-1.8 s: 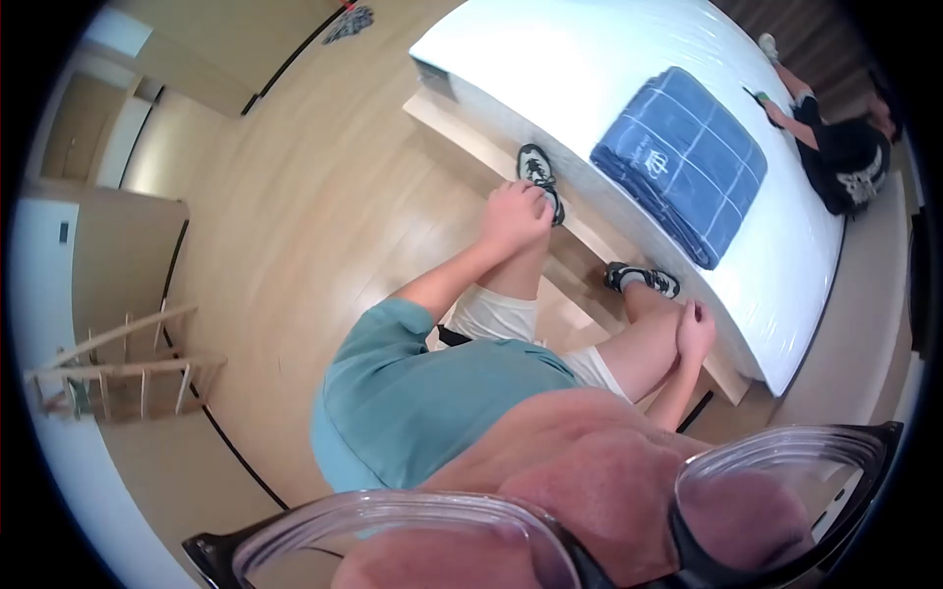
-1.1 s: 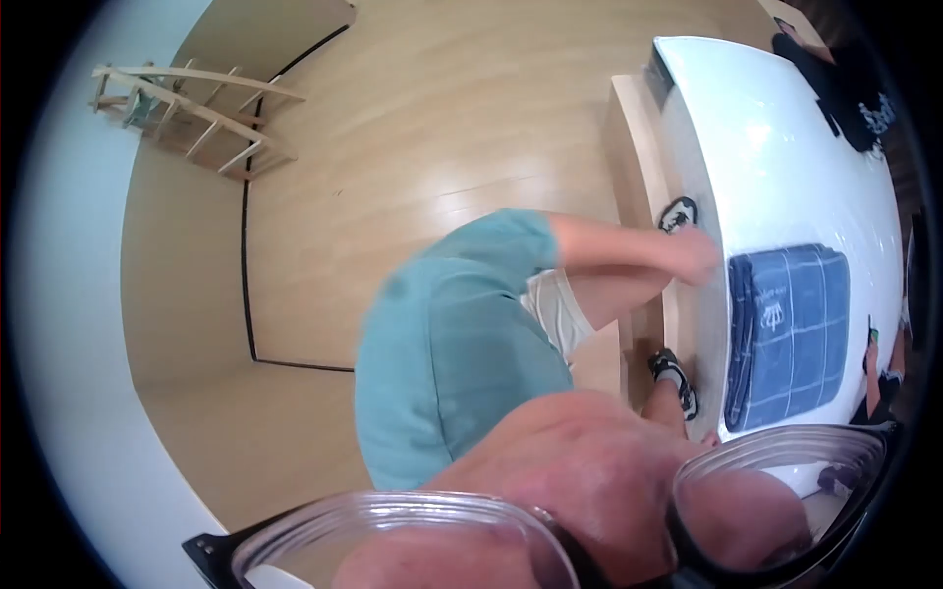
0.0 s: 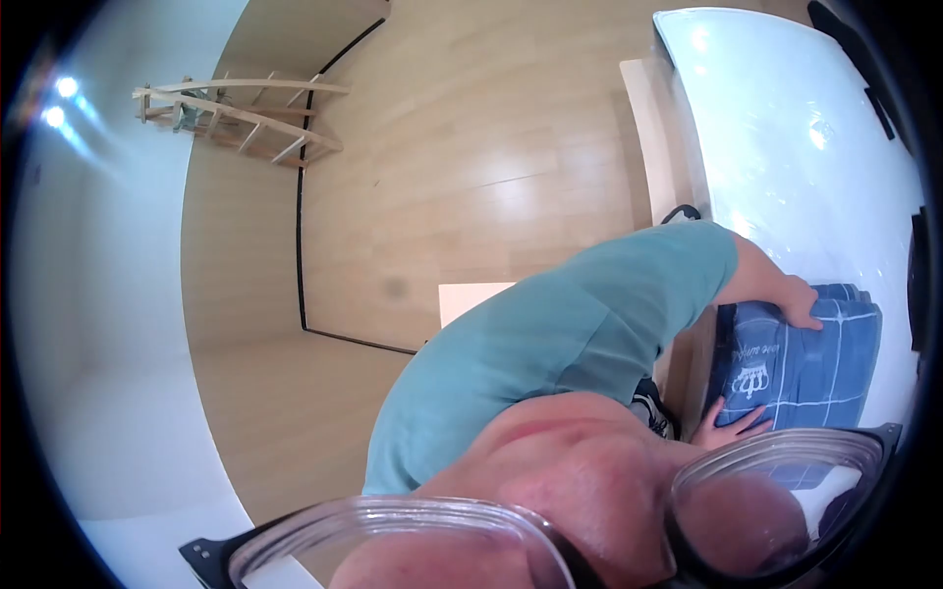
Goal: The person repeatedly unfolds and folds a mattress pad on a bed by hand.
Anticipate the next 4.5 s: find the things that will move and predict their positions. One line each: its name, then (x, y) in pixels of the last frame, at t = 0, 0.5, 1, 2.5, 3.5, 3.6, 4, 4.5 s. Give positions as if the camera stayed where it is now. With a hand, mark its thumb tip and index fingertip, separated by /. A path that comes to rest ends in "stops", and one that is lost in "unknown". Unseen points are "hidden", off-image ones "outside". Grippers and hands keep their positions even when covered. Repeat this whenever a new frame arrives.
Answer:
blue checked mattress pad: (799, 371) (795, 379) (728, 491) (762, 307) (760, 397) (760, 397) (774, 365) (741, 407)
left hand: (817, 335)/(807, 301) (810, 348)/(810, 312) (721, 544)/(732, 536) (748, 212)/(752, 191) (730, 410)/(756, 401) (729, 401)/(755, 394) (730, 398)/(756, 393) (783, 177)/(766, 163)
right hand: (730, 397)/(770, 406) (717, 400)/(759, 392) (684, 562)/(675, 578) (727, 465)/(714, 454) (732, 517)/(734, 523) (762, 497)/(766, 503) (797, 445)/(816, 444) (635, 578)/(645, 567)

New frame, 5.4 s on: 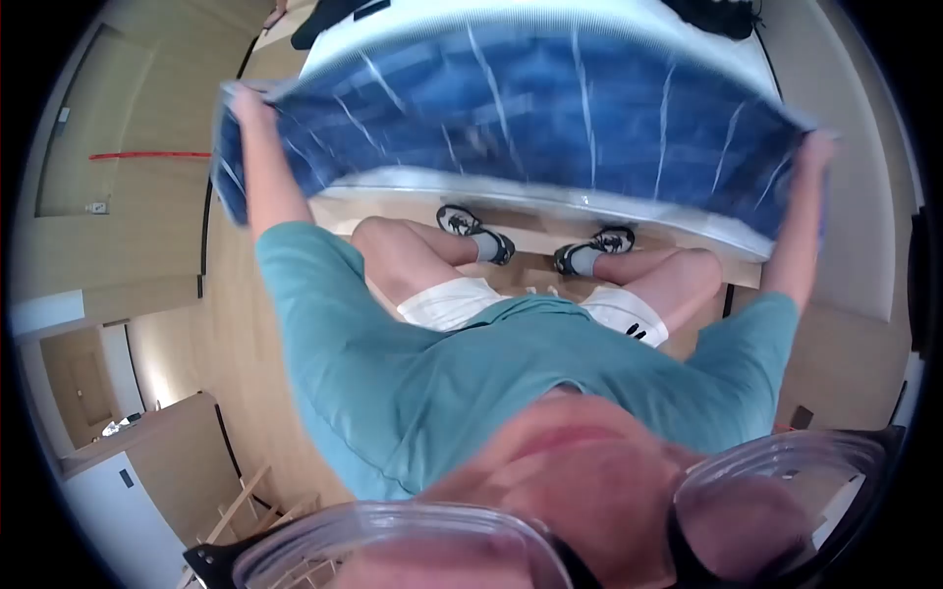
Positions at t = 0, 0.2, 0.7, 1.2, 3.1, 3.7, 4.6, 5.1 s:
blue checked mattress pad: (523, 115) (534, 115) (479, 127) (437, 146) (533, 141) (498, 151) (564, 149) (586, 175)
left hand: (240, 83)/(249, 78) (112, 164)/(130, 114) (307, 209)/(317, 195) (337, 216)/(341, 214) (410, 68)/(404, 60) (322, 151)/(311, 165) (467, 173)/(473, 151) (455, 187)/(471, 159)
right hand: (815, 126)/(806, 127) (905, 219)/(898, 208) (737, 210)/(732, 209) (672, 154)/(671, 155) (687, 106)/(708, 106) (556, 158)/(575, 141) (604, 177)/(608, 160) (758, 232)/(750, 232)

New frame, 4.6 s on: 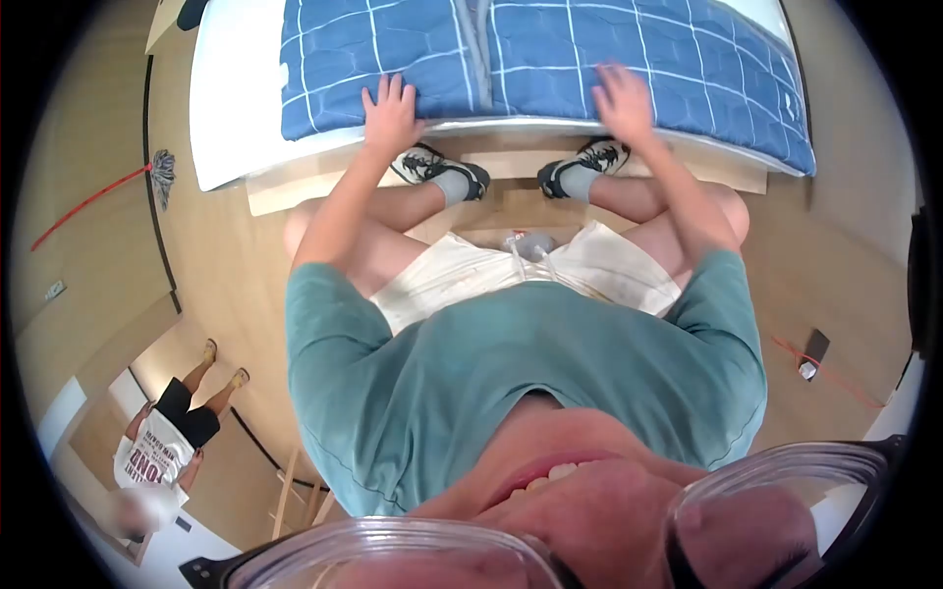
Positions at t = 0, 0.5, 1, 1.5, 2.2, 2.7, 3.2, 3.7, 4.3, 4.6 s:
blue checked mattress pad: (538, 56) (563, 81) (553, 73) (478, 83) (461, 53) (461, 53) (478, 36) (614, 58) (537, 52) (546, 66)
left hand: (409, 112)/(410, 83) (397, 133)/(409, 93) (427, 138)/(425, 91) (425, 134)/(422, 94) (435, 146)/(423, 100) (419, 145)/(424, 115) (415, 136)/(435, 101) (527, 141)/(559, 119) (445, 143)/(406, 102) (438, 125)/(412, 97)
right hand: (599, 89)/(602, 66) (776, 147)/(764, 143) (782, 98)/(796, 102) (572, 135)/(547, 105) (543, 109)/(536, 74) (633, 31)/outside (694, 77)/(687, 83) (818, 65)/(834, 75) (369, 57)/(399, 34) (387, 83)/(400, 72)

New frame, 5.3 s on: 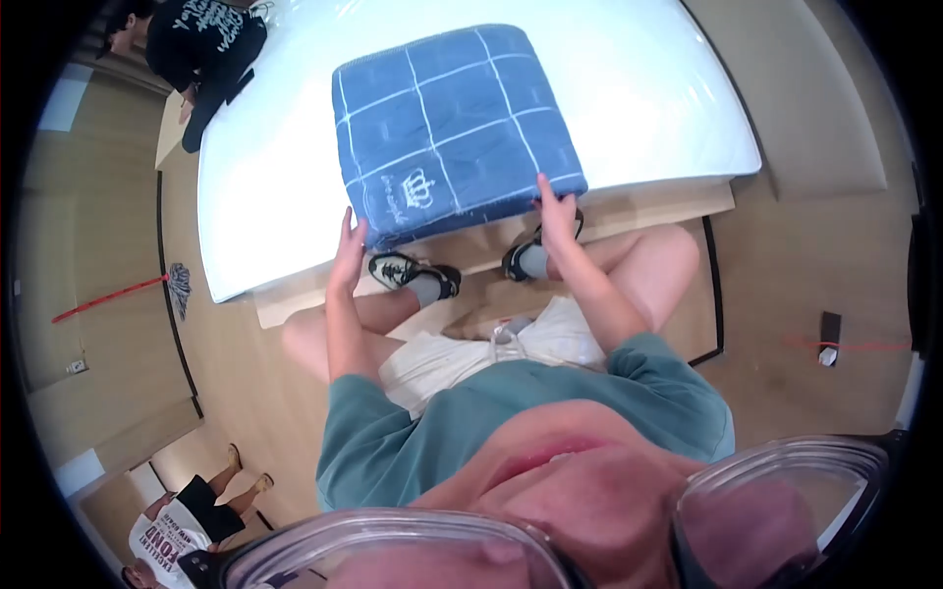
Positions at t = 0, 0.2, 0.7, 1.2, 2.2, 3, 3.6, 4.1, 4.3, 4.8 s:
blue checked mattress pad: (454, 133) (455, 128) (451, 142) (453, 147) (463, 190) (447, 182) (449, 173) stops
left hand: (366, 219)/(351, 210) (372, 186)/(356, 187) (344, 135)/(337, 147) (346, 87)/(344, 105) (375, 213)/(365, 216) (380, 224)/(356, 220) (403, 229)/(419, 205) (450, 219)/(462, 193) (382, 234)/(387, 208) (362, 202)/(367, 209)
right hand: (542, 175)/(549, 179) (536, 177)/(557, 177) (533, 180)/(552, 174) (536, 186)/(548, 180) (422, 239)/(406, 207) (561, 192)/(540, 155) (537, 190)/(505, 170) (482, 202)/(459, 184) (554, 185)/(540, 163) (591, 146)/(602, 139)

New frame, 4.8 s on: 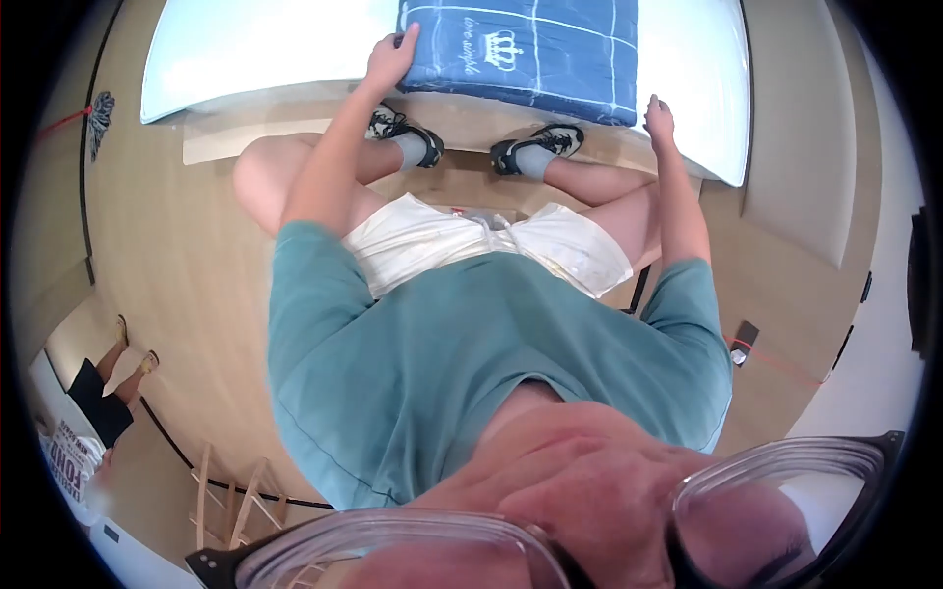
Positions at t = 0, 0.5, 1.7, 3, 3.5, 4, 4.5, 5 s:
blue checked mattress pad: (523, 44) (518, 36) (619, 84) (439, 46) (548, 59) (520, 38) (501, 29) (479, 30)
left hand: (414, 28)/(404, 40) (421, 37)/(403, 37) (609, 136)/(626, 104) (347, 71)/(328, 69) (515, 91)/(517, 55) (486, 51)/(487, 22) (485, 49)/(485, 20) (206, 43)/(213, 49)
right hand: (647, 96)/(654, 96) (625, 68)/(628, 78) (702, 134)/(711, 172) (599, 91)/(640, 90) (752, 153)/(775, 172) (640, 37)/(649, 30) (589, 8)/outside (725, 175)/(709, 169)

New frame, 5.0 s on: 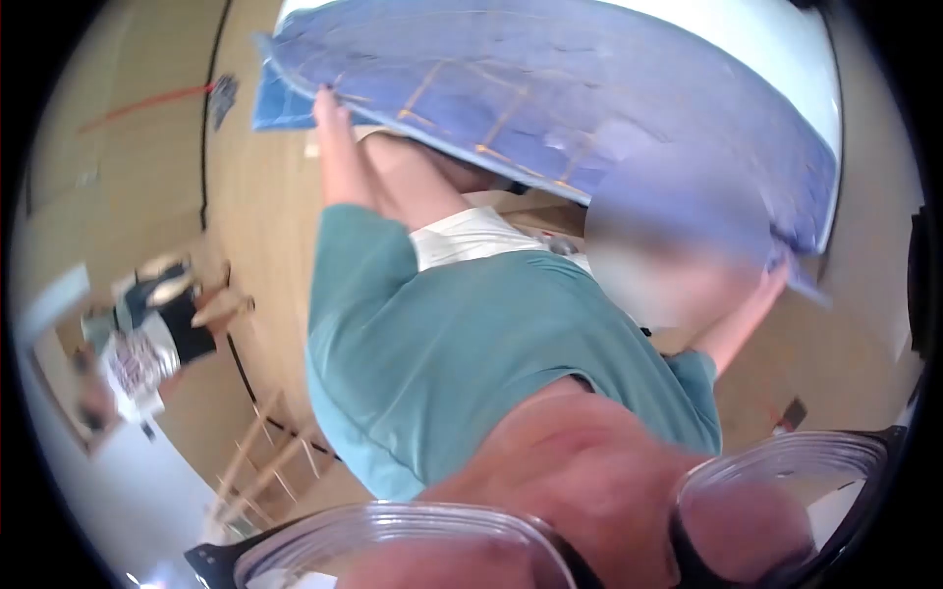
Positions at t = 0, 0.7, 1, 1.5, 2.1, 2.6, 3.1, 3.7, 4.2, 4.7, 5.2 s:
blue checked mattress pad: (553, 96) (537, 72) outside (584, 62) (570, 81) (578, 159) (597, 97) (558, 81) (523, 77) (522, 74) (633, 115)
left hand: (319, 81)/(327, 84) (247, 55)/(260, 49) unknown
right hand: (789, 256)/(777, 246) (826, 140)/(821, 139) unknown

